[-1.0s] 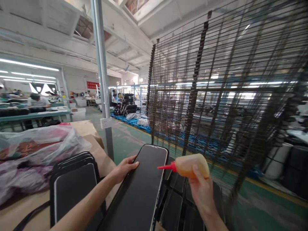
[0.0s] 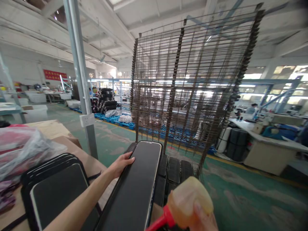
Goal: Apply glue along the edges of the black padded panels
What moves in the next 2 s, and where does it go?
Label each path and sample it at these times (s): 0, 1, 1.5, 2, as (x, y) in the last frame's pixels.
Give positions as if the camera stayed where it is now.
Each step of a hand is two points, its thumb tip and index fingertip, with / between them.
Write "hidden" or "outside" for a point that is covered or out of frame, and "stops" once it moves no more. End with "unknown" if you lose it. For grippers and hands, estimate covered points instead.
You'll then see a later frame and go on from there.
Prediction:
yellow glue bottle with red nozzle: (188, 204) hidden hidden (284, 202)
black padded panel: (135, 189) hidden hidden (200, 211)

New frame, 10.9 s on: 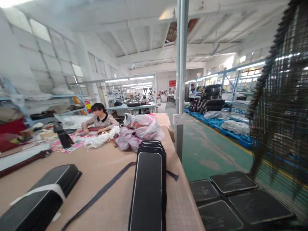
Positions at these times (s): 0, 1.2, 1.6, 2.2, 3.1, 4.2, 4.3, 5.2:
yellow glue bottle with red nozzle: hidden hidden hidden (142, 160) (104, 174) (84, 187) (88, 188) (101, 197)
black padded panel: (148, 192) (159, 183) hidden hidden (90, 203) (75, 205) (74, 205) (82, 202)

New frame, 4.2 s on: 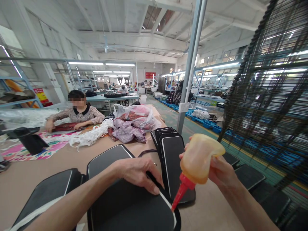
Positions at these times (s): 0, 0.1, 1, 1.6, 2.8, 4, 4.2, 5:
yellow glue bottle with red nozzle: (199, 160) (199, 161) (210, 166) (207, 170) (206, 176) (208, 168) (205, 166) (196, 167)
black padded panel: (129, 199) (128, 199) (126, 195) (128, 196) (126, 190) (139, 183) stops
left hand: (160, 197)/(165, 197) (158, 195)/(163, 196) (148, 171)/(148, 174) (148, 167)/(144, 170) (144, 159)/(143, 162) (141, 154)/(138, 159) (139, 154)/(137, 159) (136, 156)/(136, 161)
right hand: (211, 156)/(193, 136) (212, 157)/(195, 137) (218, 165)/(212, 151) (214, 170)/(211, 151) (213, 177)/(214, 161) (212, 167)/(219, 162) (209, 167)/(215, 160) (198, 168)/(203, 159)

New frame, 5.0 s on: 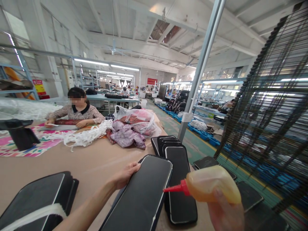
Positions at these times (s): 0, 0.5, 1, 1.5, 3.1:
yellow glue bottle with red nozzle: (210, 185) (208, 189) (207, 193) (205, 197) (195, 209)
black padded panel: (142, 198) (139, 204) (138, 206) (138, 206) (134, 205)
left hand: (143, 165)/(140, 170) (144, 164)/(142, 169) (146, 163)/(144, 168) (146, 163)/(144, 166) (138, 160)/(137, 163)
right hand: (214, 187)/(217, 176) (212, 190)/(213, 176) (211, 193)/(210, 183) (209, 195)/(208, 182) (200, 211)/(199, 184)

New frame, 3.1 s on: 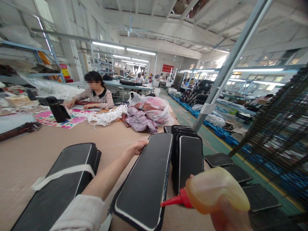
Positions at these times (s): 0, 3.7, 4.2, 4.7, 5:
yellow glue bottle with red nozzle: (213, 192) hidden (250, 166) (244, 167) (243, 170)
black padded panel: (147, 178) (164, 157) (156, 164) (152, 166) (151, 167)
left hand: (152, 143)/(151, 145) (169, 146)/(173, 140) (161, 151)/(169, 146) (158, 152)/(168, 147) (157, 151)/(166, 147)

